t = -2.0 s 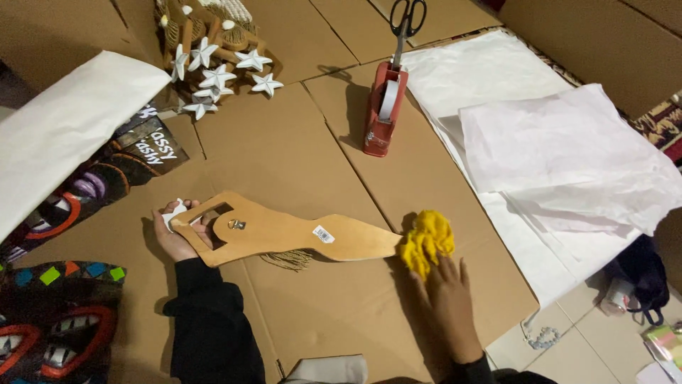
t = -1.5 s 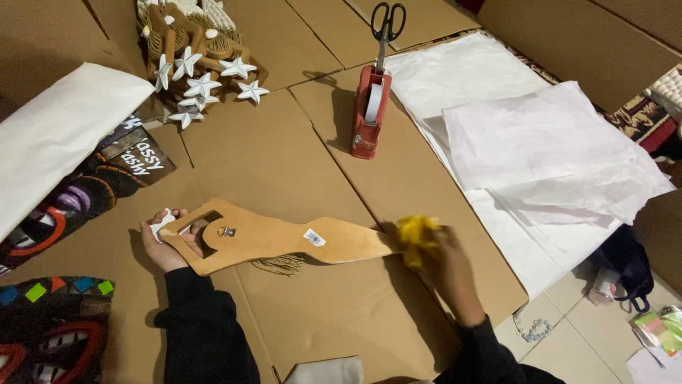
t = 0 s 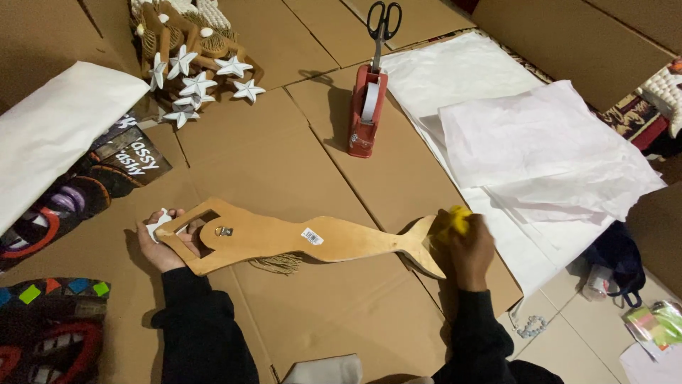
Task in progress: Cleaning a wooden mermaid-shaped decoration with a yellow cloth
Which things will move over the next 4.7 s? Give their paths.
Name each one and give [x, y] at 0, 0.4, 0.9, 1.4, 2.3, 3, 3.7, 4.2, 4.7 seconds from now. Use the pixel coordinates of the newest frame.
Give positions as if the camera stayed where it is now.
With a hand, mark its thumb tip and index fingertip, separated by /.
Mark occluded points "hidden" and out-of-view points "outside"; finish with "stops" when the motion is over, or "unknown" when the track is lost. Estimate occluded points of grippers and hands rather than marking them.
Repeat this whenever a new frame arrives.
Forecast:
yellow cloth: [455, 222] [423, 249] [322, 233] [374, 236] [396, 244] [408, 245] stops
right hand: [447, 233]/[462, 224] [415, 266]/[438, 254] [326, 252]/[329, 226] [368, 247]/[379, 234] [385, 254]/[395, 236] [391, 253]/[405, 243] [392, 253]/[405, 239] [394, 254]/[410, 245] [396, 256]/[409, 244]

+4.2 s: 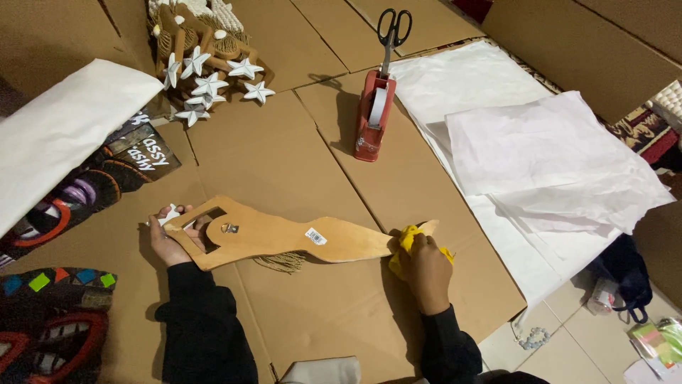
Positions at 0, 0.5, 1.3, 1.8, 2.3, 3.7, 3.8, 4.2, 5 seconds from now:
wooden mermaid decoration: [304, 236] [304, 236] [293, 235] [296, 236] [307, 236] [300, 235] [295, 236] [300, 237] [285, 233]
yellow cloth: [413, 245] [413, 243] [311, 227] [320, 240] [356, 212] [339, 238] [332, 244] [285, 228] [256, 218]
left hand: [151, 215]/[168, 210] [151, 215]/[168, 210] [154, 216]/[171, 209] [154, 215]/[172, 210] [154, 215]/[172, 211] [151, 217]/[168, 211] [151, 216]/[169, 211] [153, 215]/[172, 211] [166, 205]/[181, 203]
right hand: [398, 255]/[414, 246] [400, 257]/[413, 245] [319, 242]/[315, 222] [325, 250]/[321, 241] [371, 221]/[359, 209] [320, 258]/[322, 242] [312, 265]/[312, 252] [294, 228]/[292, 214] [268, 226]/[271, 222]

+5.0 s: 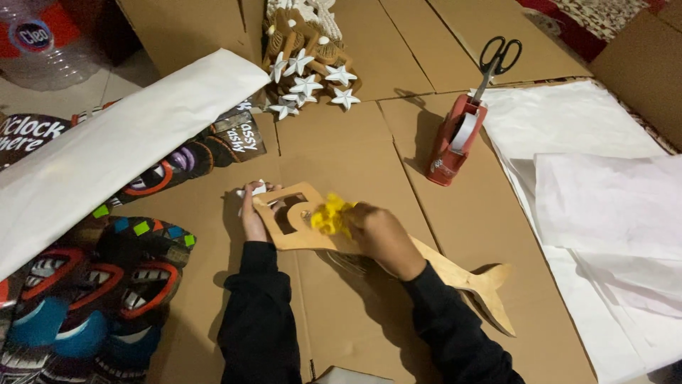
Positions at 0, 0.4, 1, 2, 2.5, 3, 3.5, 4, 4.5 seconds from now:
wooden mermaid decoration: [346, 237] [387, 250] [395, 248] [393, 249] [374, 246] [354, 237] [370, 241] stops
yellow cloth: [334, 217] [308, 223] [288, 208] [335, 174] [282, 215] [384, 166] [327, 213] [355, 218] [390, 202]
left hand: [251, 186]/[263, 187] [260, 188]/[276, 188] [256, 186]/[273, 186] [253, 191]/[271, 190] [247, 196]/[266, 188] [252, 190]/[263, 190] [276, 190]/[267, 186] [280, 198]/[265, 187] [279, 197]/[265, 187]
right hand: [343, 227]/[345, 223] [302, 245]/[300, 238] [306, 215]/[301, 212] [350, 167]/[341, 159] [277, 236]/[269, 225] [395, 165]/[402, 150] [327, 231]/[321, 210] [369, 236]/[369, 222] [393, 215]/[396, 209]

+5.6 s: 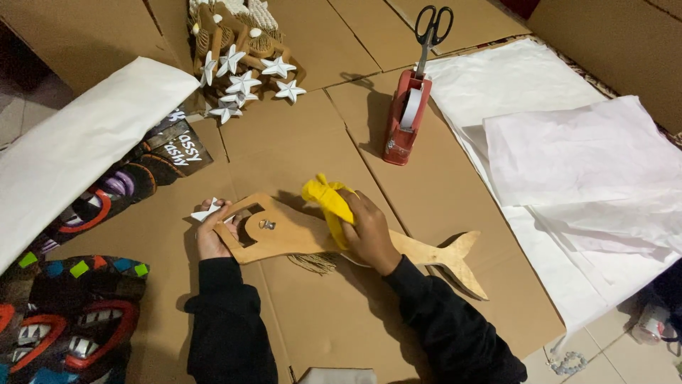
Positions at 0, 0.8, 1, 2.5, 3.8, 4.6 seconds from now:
yellow cloth: [329, 204] [311, 224] [316, 225] [326, 215] [365, 191] [378, 188]
right hand: [338, 220]/[335, 194] [320, 238]/[315, 225] [326, 233]/[327, 221] [336, 233]/[336, 211] [365, 203]/[374, 192] [387, 202]/[381, 182]

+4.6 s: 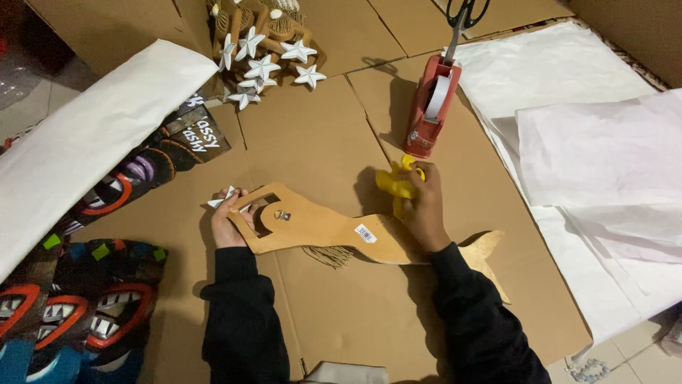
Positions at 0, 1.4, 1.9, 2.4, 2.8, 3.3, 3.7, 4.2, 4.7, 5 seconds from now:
yellow cloth: [397, 182] [360, 223] [368, 199] [357, 229] [402, 247] [411, 248] stops
right hand: [406, 197]/[401, 176] [351, 229]/[344, 216] [365, 208]/[368, 186] [337, 257]/[320, 227] [372, 273]/[364, 247] [388, 272]/[374, 246] [380, 266]/[370, 245] [374, 263]/[374, 244] [379, 270]/[373, 251] [380, 262]/[374, 257]

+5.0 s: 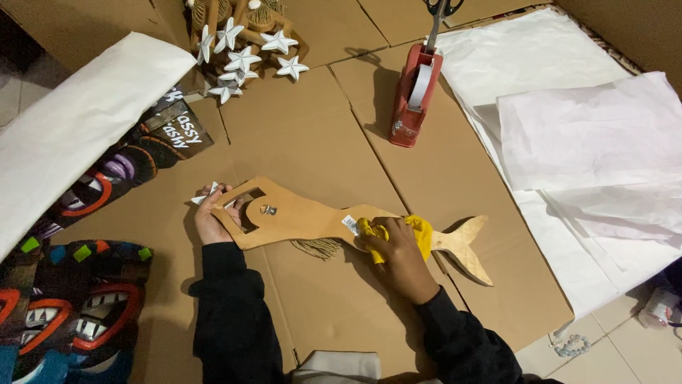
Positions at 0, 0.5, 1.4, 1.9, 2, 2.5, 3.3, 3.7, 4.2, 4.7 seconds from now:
yellow cloth: [400, 234] [400, 234] [420, 241] [464, 255] [468, 259] [470, 266] [457, 253] [484, 254] [458, 248] [458, 249]
right hand: [369, 250]/[363, 245] [368, 248]/[365, 246] [396, 254]/[386, 225] [448, 274]/[455, 245] [451, 274]/[463, 249] [453, 273]/[464, 250] [456, 262]/[454, 245] [476, 252]/[488, 247] [438, 251]/[443, 236] [444, 252]/[443, 244]

